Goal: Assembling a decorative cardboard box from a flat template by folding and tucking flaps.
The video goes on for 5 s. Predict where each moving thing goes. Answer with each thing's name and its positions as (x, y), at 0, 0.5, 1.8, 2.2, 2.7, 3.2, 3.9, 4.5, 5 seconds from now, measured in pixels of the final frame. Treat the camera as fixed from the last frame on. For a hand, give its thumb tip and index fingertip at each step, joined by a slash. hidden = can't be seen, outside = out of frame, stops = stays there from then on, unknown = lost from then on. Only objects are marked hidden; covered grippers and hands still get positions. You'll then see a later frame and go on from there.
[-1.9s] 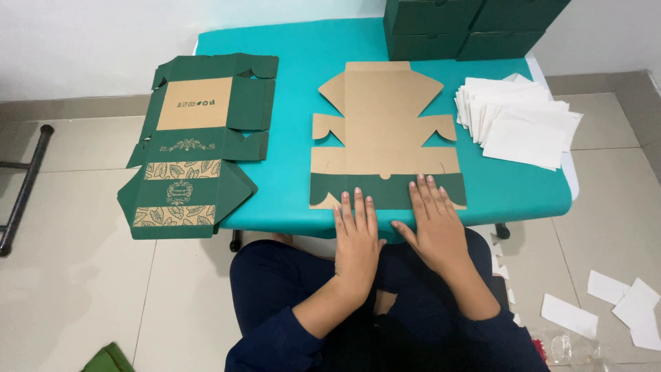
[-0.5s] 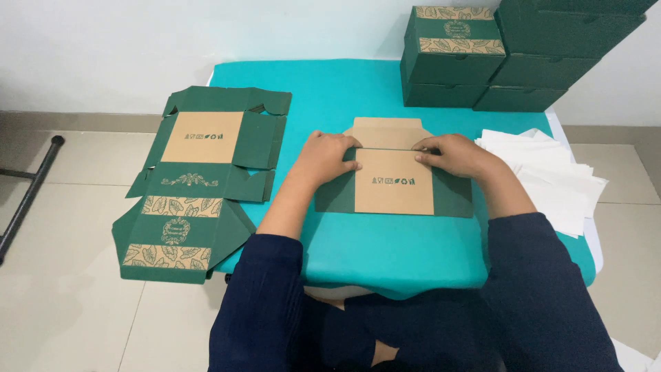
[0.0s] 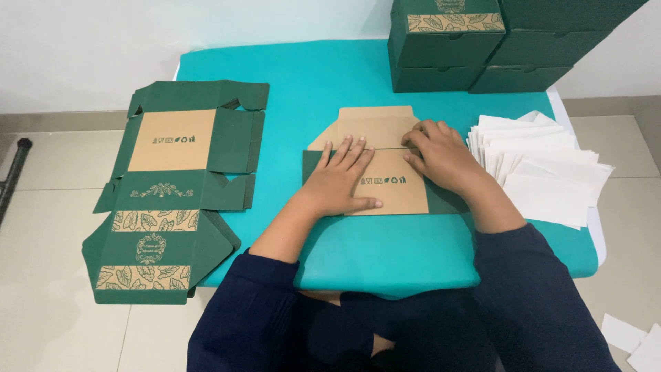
green and brown cardboard box template: (384, 170) (383, 171) (383, 174) (386, 182) (392, 187) (381, 174) (377, 175) stops
left hand: (380, 203)/(370, 153) (378, 218)/(370, 147) (347, 219)/(331, 142) (342, 175)/(329, 159) (335, 166)/(324, 158) (333, 139)/(322, 125) (354, 218)/(347, 140) (354, 226)/(346, 140) (368, 230)/(360, 138)
right hand: (408, 157)/(407, 142) (383, 213)/(381, 141) (419, 223)/(412, 148) (431, 170)/(433, 165) (426, 164)/(426, 158) (414, 147)/(415, 118) (382, 189)/(381, 140) (371, 228)/(370, 148) (401, 226)/(398, 147)

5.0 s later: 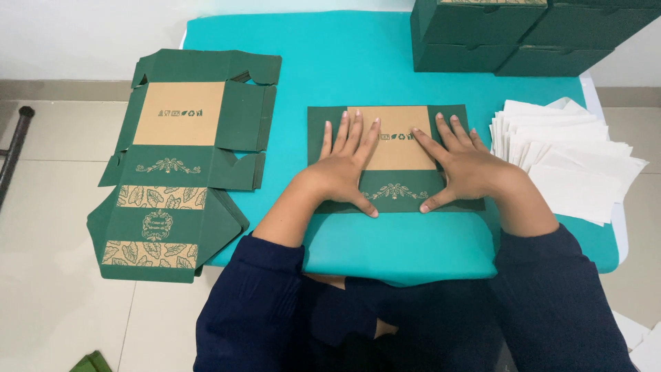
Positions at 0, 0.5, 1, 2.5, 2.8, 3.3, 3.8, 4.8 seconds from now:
green and brown cardboard box template: (390, 158) (388, 160) (390, 152) (387, 223) (388, 213) (382, 216) (384, 206) (382, 203)
left hand: (382, 217)/(376, 119) (356, 216)/(349, 125) (352, 219)/(330, 169) (258, 278)/(262, 246) (273, 282)/(272, 245) (274, 249)/(265, 244) (288, 261)/(282, 232) (284, 263)/(289, 232)
right hand: (417, 213)/(416, 129) (422, 218)/(416, 136) (441, 170)/(473, 114) (339, 329)/(327, 308) (359, 287)/(366, 249) (356, 290)/(361, 252) (310, 272)/(307, 244) (352, 255)/(351, 240)

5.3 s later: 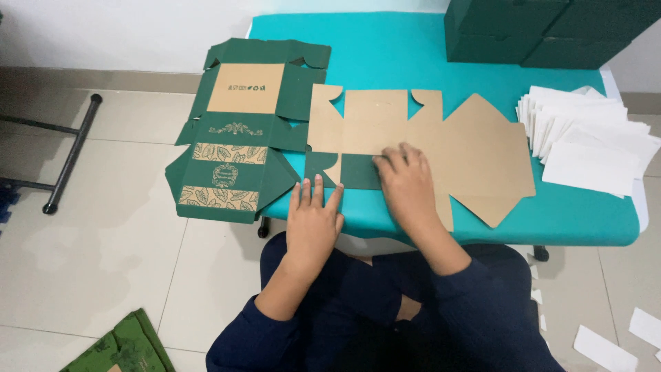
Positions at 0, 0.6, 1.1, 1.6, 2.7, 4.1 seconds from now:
left hand: (336, 209)/(341, 186) (343, 211)/(340, 187) (351, 215)/(338, 186) (375, 230)/(356, 200) (429, 248)/(413, 193) (441, 250)/(433, 183)
right hand: (382, 172)/(375, 160) (401, 210)/(397, 190) (444, 205)/(439, 198) (437, 189)/(435, 177) (442, 212)/(447, 192) (486, 169)/(497, 164)

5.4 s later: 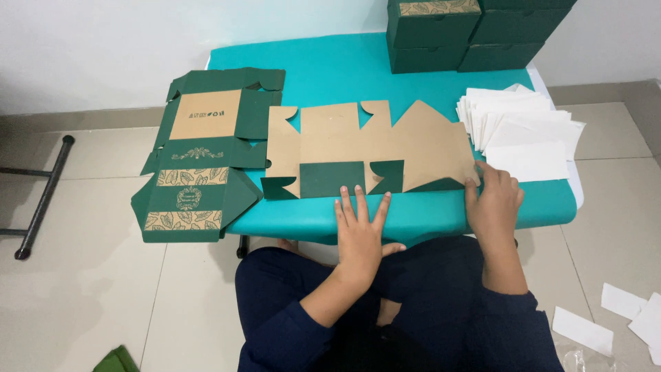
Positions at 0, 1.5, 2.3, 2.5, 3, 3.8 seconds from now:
green and brown cardboard box template: (370, 151) (363, 155) (360, 145) (361, 146) (370, 204) (370, 180)
left hand: (406, 249)/(387, 192) (339, 213)/(333, 200) (342, 232)/(341, 229) (342, 231)/(341, 229) (277, 249)/(282, 246) (298, 243)/(269, 206)
right hand: (470, 181)/(478, 165) (341, 255)/(338, 247) (365, 234)/(353, 219) (384, 230)/(377, 214) (401, 252)/(388, 241) (313, 245)/(320, 207)

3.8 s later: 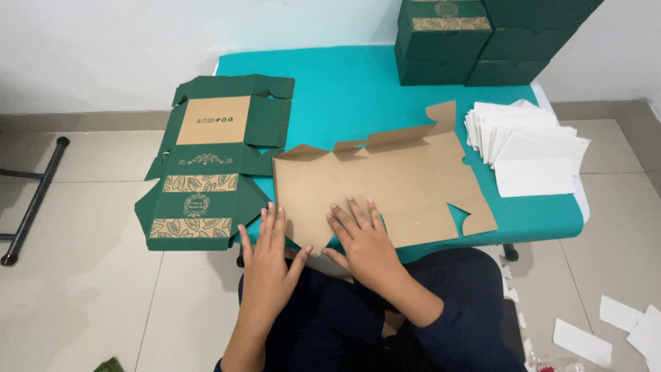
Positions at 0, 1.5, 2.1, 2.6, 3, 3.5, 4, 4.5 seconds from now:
left hand: (309, 248)/(280, 210) (315, 244)/(292, 215) (349, 271)/(333, 211) (356, 280)/(340, 215) (349, 268)/(341, 212) (352, 264)/(346, 210) stops
right hand: (324, 250)/(331, 212) (318, 246)/(306, 220) (353, 264)/(343, 227) (352, 213)/(353, 176) (356, 239)/(357, 214) (393, 252)/(377, 208) (399, 202)/(421, 164) (399, 205)/(398, 179)

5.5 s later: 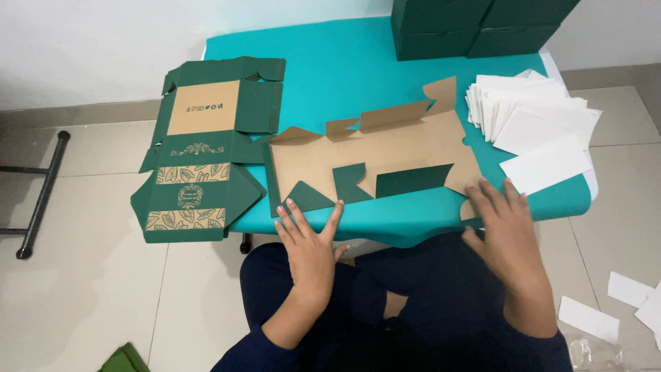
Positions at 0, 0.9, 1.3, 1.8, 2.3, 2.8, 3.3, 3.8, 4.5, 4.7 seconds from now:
white paper sheet: (545, 165) (533, 315) stops
left hand: (348, 246)/(338, 198) (446, 269)/(446, 210) (458, 273)/(449, 212) (412, 194)/(417, 166) (414, 192)/(414, 191) (413, 193)/(420, 185) (414, 191)/(436, 173) (336, 203)/(322, 179) (393, 190)/(393, 191) (399, 184)/(399, 186)
right hand: (468, 235)/(470, 185) (475, 201)/(491, 187) (473, 199)/(484, 181) (466, 207)/(464, 184) (445, 195)/(451, 186) (450, 193)/(436, 180) (437, 196)/(426, 187) stops

